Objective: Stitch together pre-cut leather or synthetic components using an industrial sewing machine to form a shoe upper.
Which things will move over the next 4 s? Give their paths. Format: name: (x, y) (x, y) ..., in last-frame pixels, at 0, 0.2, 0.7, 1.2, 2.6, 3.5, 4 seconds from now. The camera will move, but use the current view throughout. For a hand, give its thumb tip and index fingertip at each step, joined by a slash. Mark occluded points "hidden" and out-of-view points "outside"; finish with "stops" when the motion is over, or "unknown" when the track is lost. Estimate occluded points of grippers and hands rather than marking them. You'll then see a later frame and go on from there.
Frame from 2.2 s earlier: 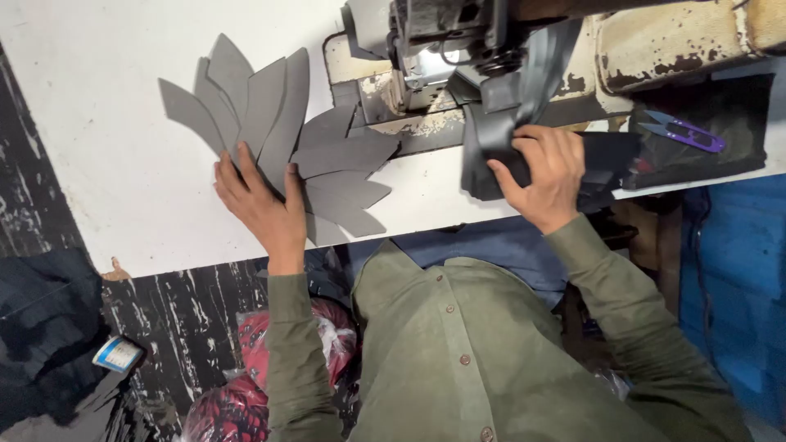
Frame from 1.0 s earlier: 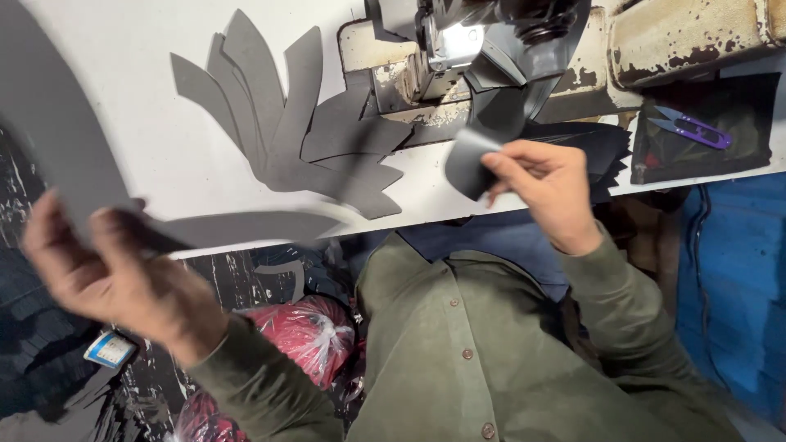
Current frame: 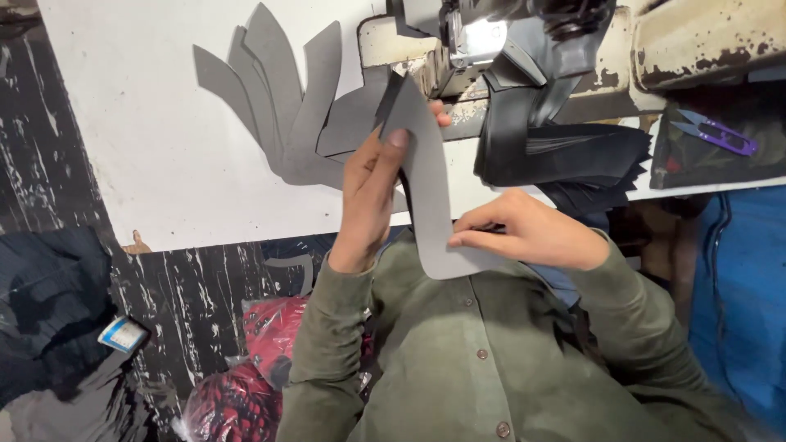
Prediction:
gray L-shaped lining piece: (436, 243) (443, 244) (448, 253) (426, 218) (428, 182) (437, 133) (442, 122)
black L-shaped leather piece: (408, 200) (416, 195) (418, 211) hidden (402, 89) (469, 168) (480, 163)
left hand: (397, 129)/(433, 107) (407, 128)/(441, 100) (413, 113)/(439, 92) (432, 120)/(423, 67) (442, 82)/(424, 40) (423, 145)/(405, 124) (446, 141)/(433, 100)
right hand: (459, 242)/(453, 241) (468, 246)/(460, 244) (474, 249)/(464, 251) (435, 227)/(431, 225) (449, 175)/(446, 171) (465, 124)/(464, 119) (485, 120)/(479, 118)

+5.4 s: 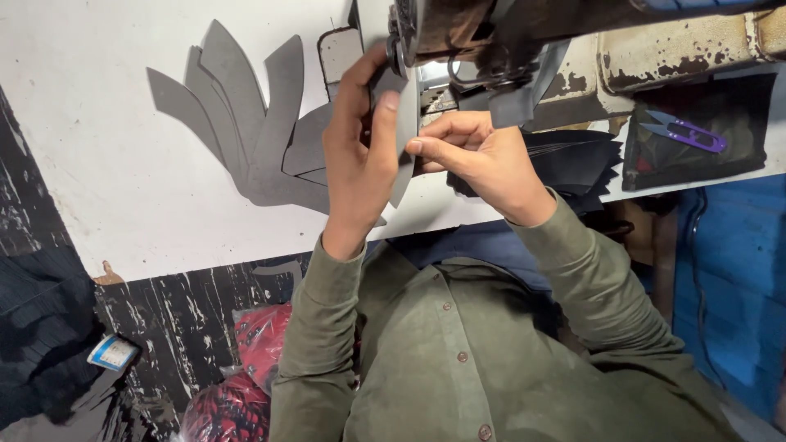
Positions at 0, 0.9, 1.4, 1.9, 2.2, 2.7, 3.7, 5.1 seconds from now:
gray L-shaped lining piece: (405, 98) (383, 61) (376, 40) outside (362, 16) (375, 38) stops
gray L-shaped lining piece: (270, 166) (270, 166) (270, 166) (270, 166) (270, 166) (258, 163) (383, 219) (406, 251)
black L-shaped leather piece: hidden hidden hidden hidden (478, 137) (519, 119) (399, 244) (470, 238)
left hand: (387, 98)/(380, 59) (382, 107)/(379, 126) (389, 103)/(378, 60) (386, 51)/(380, 33) (370, 60)/(342, 12) (272, 168)/(240, 166) (376, 225)/(371, 219) (386, 178)/(415, 155)
right hand: (424, 142)/(415, 141) (428, 121)/(408, 124) (419, 128)/(406, 139) (429, 106)/(407, 106) (470, 172)/(486, 125) (532, 135)/(544, 123) (397, 230)/(401, 230) (498, 201)/(485, 198)

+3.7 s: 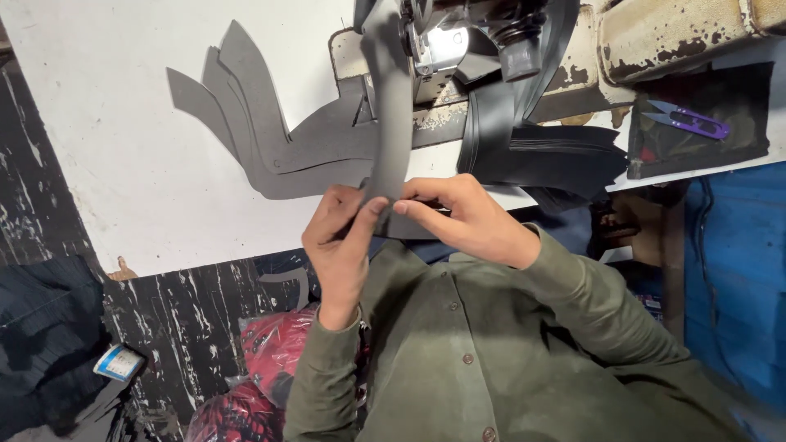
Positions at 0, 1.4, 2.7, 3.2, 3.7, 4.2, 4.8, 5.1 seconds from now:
gray L-shaped lining piece: (387, 190) (410, 224) (416, 247) (419, 249) (417, 238) (423, 250) (416, 235) (392, 223)
black L-shaped leather piece: (403, 223) (473, 217) hidden (438, 234) (442, 200) (432, 175) (436, 160) (420, 146)
left hand: (380, 206)/(376, 201) (390, 151)/(418, 133) (398, 145)/(416, 118) (394, 133)/(411, 107) (419, 187)/(433, 175) (385, 144)/(414, 120) (400, 118)/(406, 80) (402, 111)/(401, 84)
right hand: (401, 209)/(405, 211) (500, 185)/(488, 183) (434, 263)/(419, 251) (439, 259)/(443, 255) (438, 240)/(451, 244) (447, 252)/(450, 250) (442, 245)/(441, 245) (412, 227)/(411, 220)

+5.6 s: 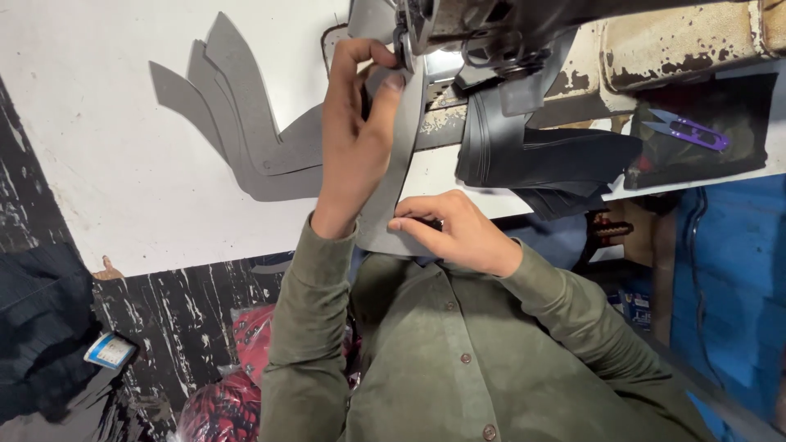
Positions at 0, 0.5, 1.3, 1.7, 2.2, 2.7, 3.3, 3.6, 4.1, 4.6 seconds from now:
gray L-shaped lining piece: (381, 227) (390, 220) (407, 170) (413, 155) (419, 109) (420, 94) (420, 109) (427, 102) (436, 94) (434, 111)
black L-shaped leather piece: (399, 135) (372, 109) (376, 109) (378, 107) (382, 134) (400, 141) (422, 150) (431, 153) (425, 131) (425, 146)
left hand: (396, 81)/(389, 69) (405, 95)/(392, 63) (410, 184)/(390, 142) (417, 175)/(399, 135) (405, 113)/(389, 81) (389, 48)/(385, 10) (399, 88)/(391, 46) (392, 82)/(389, 42) (404, 77)/(395, 23) (409, 112)/(388, 63)
right hand: (397, 228)/(400, 227) (413, 220)/(413, 216) (427, 194)/(430, 182) (451, 162)/(450, 161) (463, 101)/(471, 88) (447, 122)/(454, 109) (443, 131)/(438, 127) (479, 121)/(472, 118) unknown

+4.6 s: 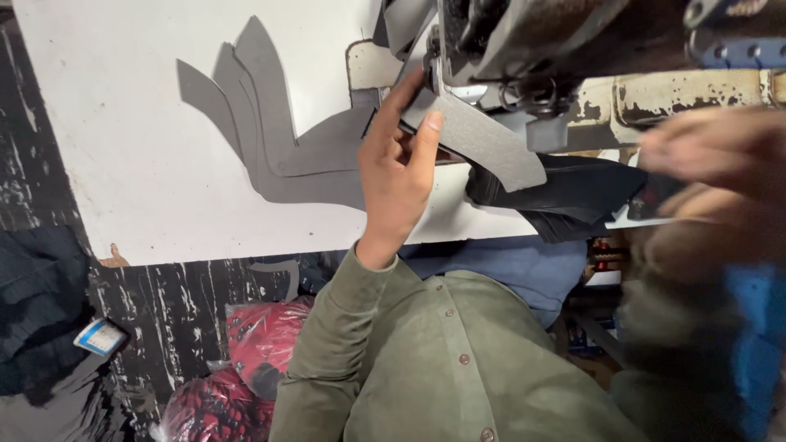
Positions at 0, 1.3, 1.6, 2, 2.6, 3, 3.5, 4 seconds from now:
gray L-shaped lining piece: (457, 123) (453, 114) (443, 114) (441, 107) (420, 46) (410, 45) (387, 58) (387, 58)
gray L-shaped lining piece: (282, 150) (282, 150) (282, 150) (282, 150) (282, 150) (282, 150) (250, 163) (264, 159)
black L-shaped leather piece: hidden hidden hidden hidden hidden (495, 168) (529, 153) (487, 222)
left hand: (436, 121)/(419, 74) (428, 89)/(429, 51) (426, 105)/(420, 62) (426, 140)/(420, 92) (430, 97)/(425, 67) (424, 67)/(408, 32) (259, 171)/(230, 165) (271, 175)/(257, 168)
right hand: (656, 105)/(627, 97) (471, 146)/(472, 143) (459, 159)/(452, 157) (454, 160)/(444, 160) (457, 126)/(445, 129) (496, 167)/(497, 153) (549, 159)/(560, 166) (485, 233)/(495, 238)

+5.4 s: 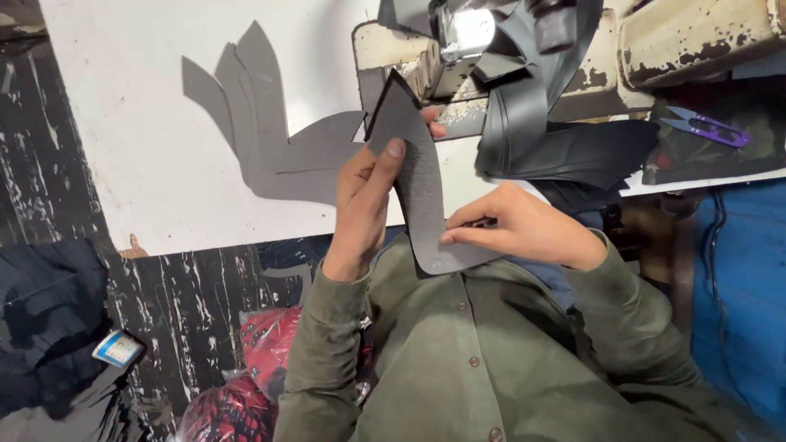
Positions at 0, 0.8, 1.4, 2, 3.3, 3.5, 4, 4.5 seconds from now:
gray L-shaped lining piece: (427, 236) (394, 200) (407, 182) (430, 112) (443, 80) (438, 76) (429, 62) outside
black L-shaped leather piece: (418, 270) (394, 95) hidden hidden hidden hidden hidden hidden
left hand: (398, 139)/(430, 120) (425, 82)/(429, 47) (438, 70)/(422, 25) (447, 110)/(430, 67) (425, 42)/outside (419, 37)/outside (420, 86)/(411, 42) (427, 32)/(423, 2)
right hand: (453, 241)/(447, 237) (412, 204)/(410, 204) (430, 176)/(426, 174) (465, 122)/(460, 124) (463, 100)/(457, 97) (454, 112)/(446, 109) (448, 111)/(438, 113) (457, 66)/(447, 68)

